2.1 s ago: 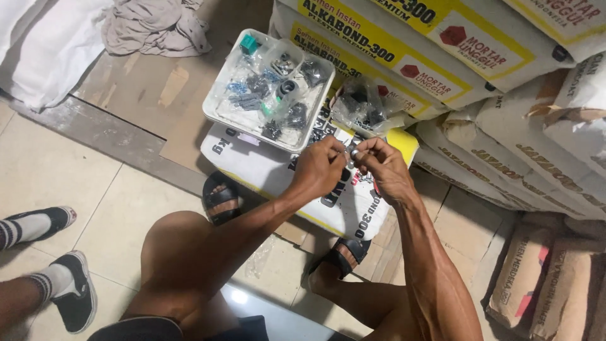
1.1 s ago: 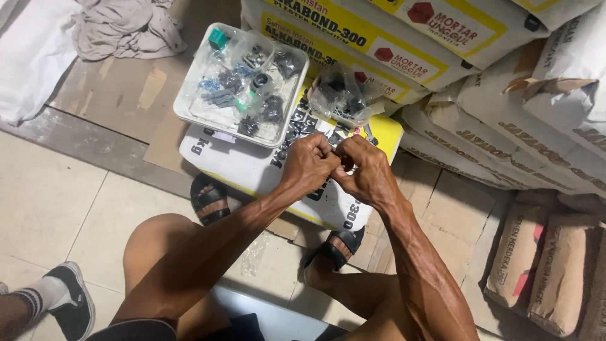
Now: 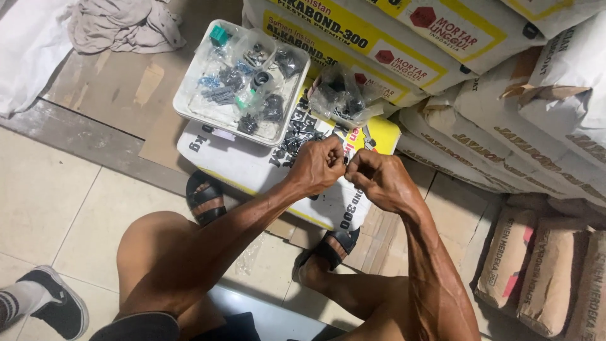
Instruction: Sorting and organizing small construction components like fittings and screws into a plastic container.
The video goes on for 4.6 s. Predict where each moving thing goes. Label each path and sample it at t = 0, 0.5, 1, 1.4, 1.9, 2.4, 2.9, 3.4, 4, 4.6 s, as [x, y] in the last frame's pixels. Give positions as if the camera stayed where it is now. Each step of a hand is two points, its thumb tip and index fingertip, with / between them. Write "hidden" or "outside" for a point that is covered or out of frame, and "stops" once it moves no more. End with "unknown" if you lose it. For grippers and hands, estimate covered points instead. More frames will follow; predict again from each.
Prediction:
small dark cable clip with nail: hidden hidden hidden [325, 142] [346, 148] [341, 150] [337, 156] [342, 146] [344, 146] hidden
left hand: [340, 158]/[341, 159] [317, 154]/[315, 158] [315, 205]/[317, 206] [311, 189]/[310, 193] [340, 146]/[341, 144] [334, 151]/[334, 151] [329, 153]/[333, 155] [332, 145]/[335, 145] [338, 149]/[337, 148] [325, 153]/[326, 148]
right hand: [350, 176]/[351, 175] [352, 171]/[351, 168] [328, 149]/[329, 143] [329, 149]/[327, 143] [348, 153]/[349, 145] [339, 158]/[338, 151] [339, 164]/[341, 157] [343, 152]/[349, 148] [346, 148]/[350, 149] [353, 180]/[356, 176]

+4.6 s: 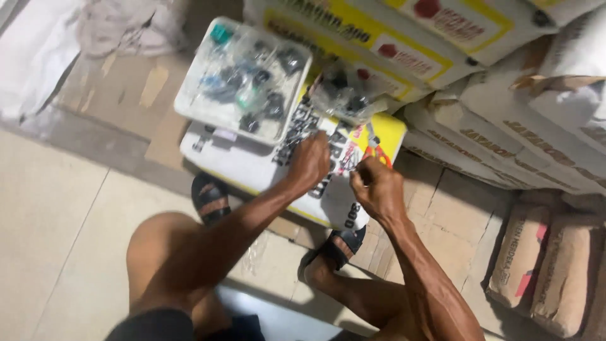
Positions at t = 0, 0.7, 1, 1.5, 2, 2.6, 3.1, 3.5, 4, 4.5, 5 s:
small dark cable clip with nail: hidden hidden hidden [321, 148] [354, 146] [353, 147] [357, 164] hidden hidden hidden hidden
left hand: [325, 151]/[327, 146] [316, 207]/[312, 208] [302, 197]/[301, 198] [312, 156]/[310, 153] [349, 150]/[350, 148] [353, 151]/[356, 151] [350, 158]/[353, 161] [318, 127]/[324, 131] [319, 142]/[321, 147] [322, 123]/[328, 118] [321, 140]/[325, 136]
right hand: [354, 178]/[357, 174] [336, 164]/[337, 161] [304, 155]/[305, 153] [327, 154]/[327, 146] [356, 150]/[360, 141] [352, 157]/[357, 150] [356, 169]/[363, 165] [362, 181]/[367, 177] [348, 168]/[346, 167] [300, 158]/[306, 151] [333, 148]/[335, 141]

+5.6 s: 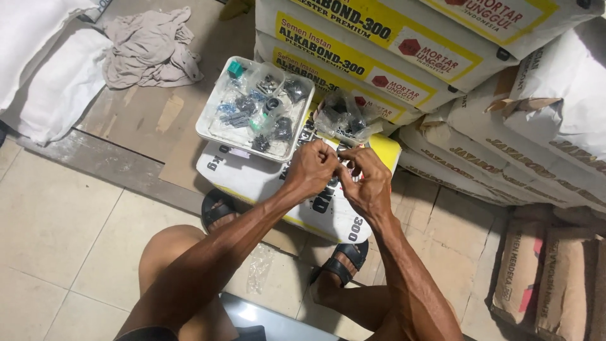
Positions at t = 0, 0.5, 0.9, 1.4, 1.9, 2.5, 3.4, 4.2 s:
small dark cable clip with nail: [339, 158] [338, 163] [343, 167] [349, 165] [342, 166] [345, 176] [342, 182] hidden
left hand: [332, 158]/[332, 162] [330, 164]/[331, 168] [340, 168]/[339, 169] [348, 165]/[348, 163] [337, 165]/[337, 163] [337, 169]/[338, 167] [334, 164]/[333, 171] [304, 178]/[307, 177]
right hand: [338, 162]/[340, 155] [340, 169]/[340, 168] [343, 179]/[348, 175] [351, 173]/[353, 166] [344, 171]/[342, 166] [350, 184]/[349, 179] [350, 188]/[346, 186] [319, 171]/[321, 166]

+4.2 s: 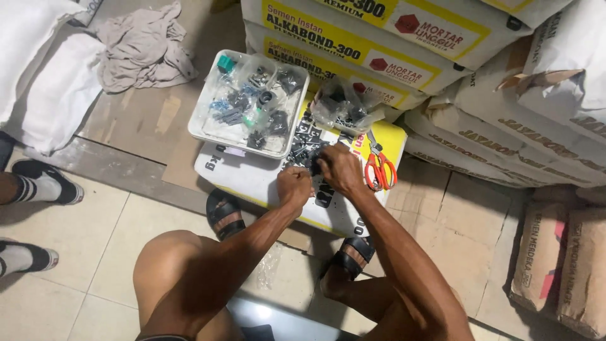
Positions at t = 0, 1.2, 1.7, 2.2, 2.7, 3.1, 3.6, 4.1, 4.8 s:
small dark cable clip with nail: hidden [337, 162] [349, 172] [358, 163] [352, 167] [355, 166] [348, 167] hidden hidden
left hand: [304, 174]/[307, 172] [334, 164]/[334, 163] [341, 170]/[338, 172] [352, 163]/[355, 157] [344, 165]/[346, 164] [345, 163]/[350, 160] [340, 166]/[344, 163] [327, 164]/[328, 166] [296, 176]/[299, 174]
right hand: [319, 165]/[321, 160] [338, 168]/[335, 159] [349, 179]/[351, 174] [354, 172]/[357, 166] [351, 174]/[354, 169] [355, 171]/[358, 167] [348, 171]/[351, 168] [356, 178]/[357, 173] [300, 163]/[305, 157]

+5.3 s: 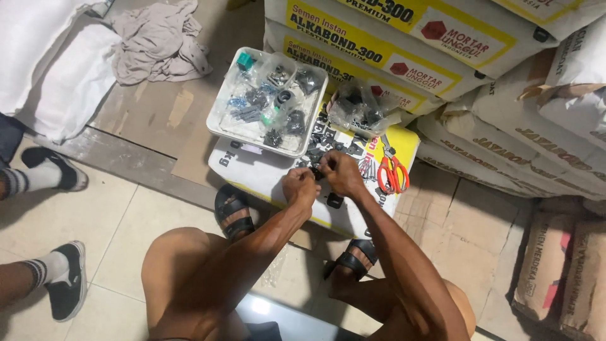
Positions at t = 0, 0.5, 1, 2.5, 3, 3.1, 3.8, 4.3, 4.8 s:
small dark cable clip with nail: [320, 168] [352, 163] [354, 166] [361, 164] [350, 177] hidden hidden hidden hidden
left hand: [308, 174]/[311, 172] [346, 163]/[347, 165] [350, 169]/[350, 168] [354, 165]/[357, 163] [341, 169]/[343, 166] [323, 168]/[324, 165] [311, 172]/[317, 171] [313, 172]/[315, 170] [345, 160]/[346, 164]
right hand: [320, 170]/[322, 168] [357, 166]/[355, 161] [357, 171]/[354, 166] [362, 166]/[365, 167] [354, 184]/[360, 184] [364, 188]/[367, 188] [340, 157]/[339, 155] [321, 157]/[323, 145] [348, 169]/[345, 158]

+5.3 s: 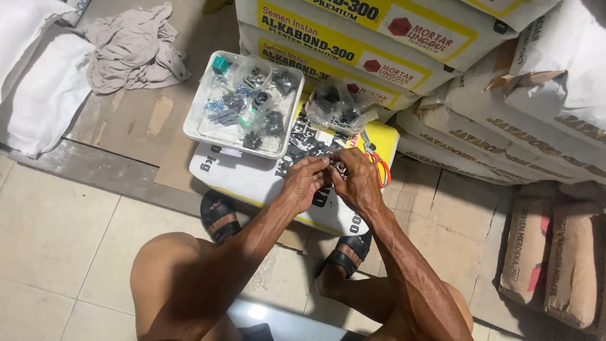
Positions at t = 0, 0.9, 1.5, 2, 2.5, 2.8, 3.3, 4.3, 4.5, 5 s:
small dark cable clip with nail: hidden hidden hidden hidden [332, 152] [339, 152] [346, 149] [350, 167] hidden hidden
left hand: [331, 159]/[325, 160] [313, 173]/[314, 173] [302, 174]/[307, 175] [298, 174]/[294, 174] [315, 155]/[316, 155] [335, 152]/[335, 151] [343, 151]/[341, 152] [345, 163]/[347, 165] [341, 164]/[342, 163] [311, 168]/[313, 171]
right hand: [331, 167]/[330, 159] [335, 200]/[336, 197] [336, 168]/[340, 167] [299, 150]/[301, 146] [333, 157]/[334, 157] [343, 160]/[341, 160] [352, 157]/[350, 145] [353, 177]/[354, 175] [350, 186]/[352, 184] [349, 179]/[349, 171]

